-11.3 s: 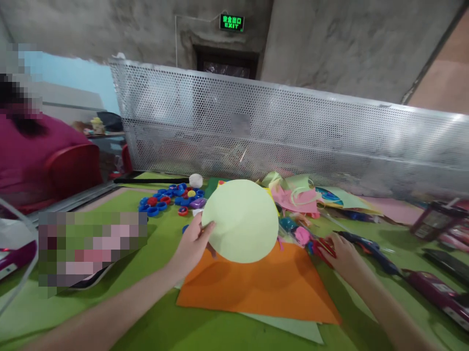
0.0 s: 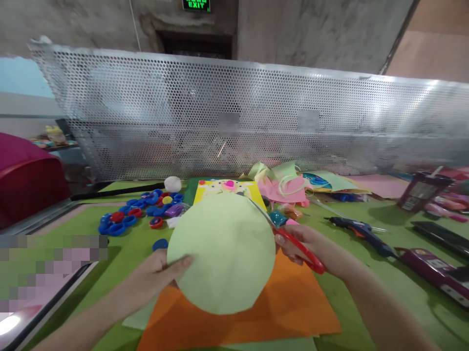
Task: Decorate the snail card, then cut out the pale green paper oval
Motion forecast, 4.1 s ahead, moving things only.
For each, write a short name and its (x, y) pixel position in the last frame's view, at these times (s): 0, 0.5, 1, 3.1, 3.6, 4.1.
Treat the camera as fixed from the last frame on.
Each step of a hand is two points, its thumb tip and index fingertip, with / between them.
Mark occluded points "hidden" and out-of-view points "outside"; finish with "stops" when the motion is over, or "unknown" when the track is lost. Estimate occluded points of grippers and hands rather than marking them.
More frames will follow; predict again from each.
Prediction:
pale green paper oval: (221, 253) (223, 271) (224, 277) (206, 238) (204, 237) (201, 237)
left hand: (198, 257)/(200, 273) (196, 254)/(193, 277) (195, 260)/(189, 283) (199, 282)/(206, 270) unknown
right hand: (270, 238)/(283, 251) (269, 236)/(283, 252) (271, 247)/(281, 254) (273, 248)/(285, 247) (263, 247)/(273, 252) (271, 232)/(279, 250)

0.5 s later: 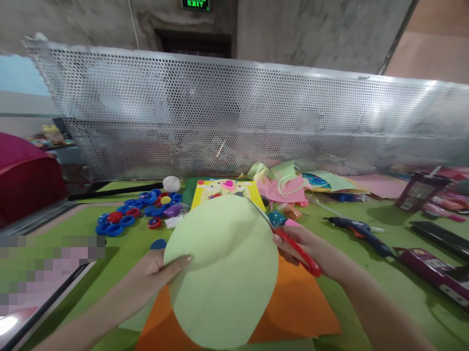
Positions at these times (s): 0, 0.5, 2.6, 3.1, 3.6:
pale green paper oval: (222, 270) (223, 276) (205, 238) (203, 237) (200, 236)
left hand: (195, 253)/(192, 277) (194, 260)/(188, 283) (198, 282)/(206, 269) unknown
right hand: (269, 236)/(282, 251) (270, 247)/(280, 253) (272, 248)/(284, 246) (262, 247)/(272, 252) (270, 231)/(278, 249)

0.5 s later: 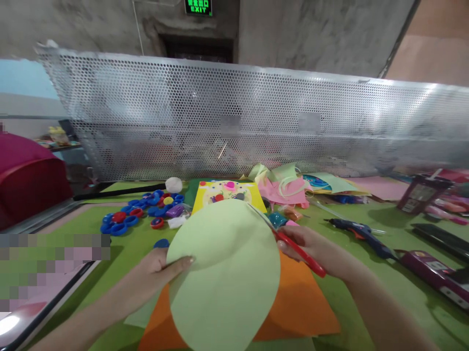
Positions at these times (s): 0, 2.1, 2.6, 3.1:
pale green paper oval: (224, 276) (207, 238) (204, 237) (202, 236)
left hand: (196, 259)/(190, 282) (200, 281)/(207, 269) unknown
right hand: (271, 247)/(280, 253) (272, 247)/(284, 246) (262, 246)/(272, 252) (270, 231)/(278, 249)

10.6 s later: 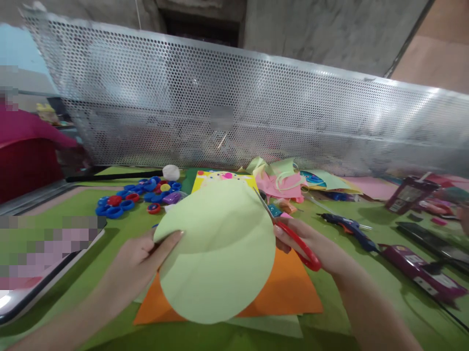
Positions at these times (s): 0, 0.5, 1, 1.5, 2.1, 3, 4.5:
pale green paper oval: (216, 253) (218, 263) (219, 258) (222, 269) (226, 280) (220, 253) (214, 272)
left hand: (185, 235)/(150, 263) (189, 235)/(165, 271) (192, 236)/(172, 275) (189, 241)/(153, 272) (191, 246)/(159, 277) (199, 262)/(199, 244) (198, 255)/(194, 262)
right hand: (268, 227)/(282, 242) (277, 243)/(291, 254) (278, 244)/(284, 249) (272, 239)/(277, 241) (269, 241)/(268, 239) (272, 244)/(265, 239) (271, 244)/(270, 243)

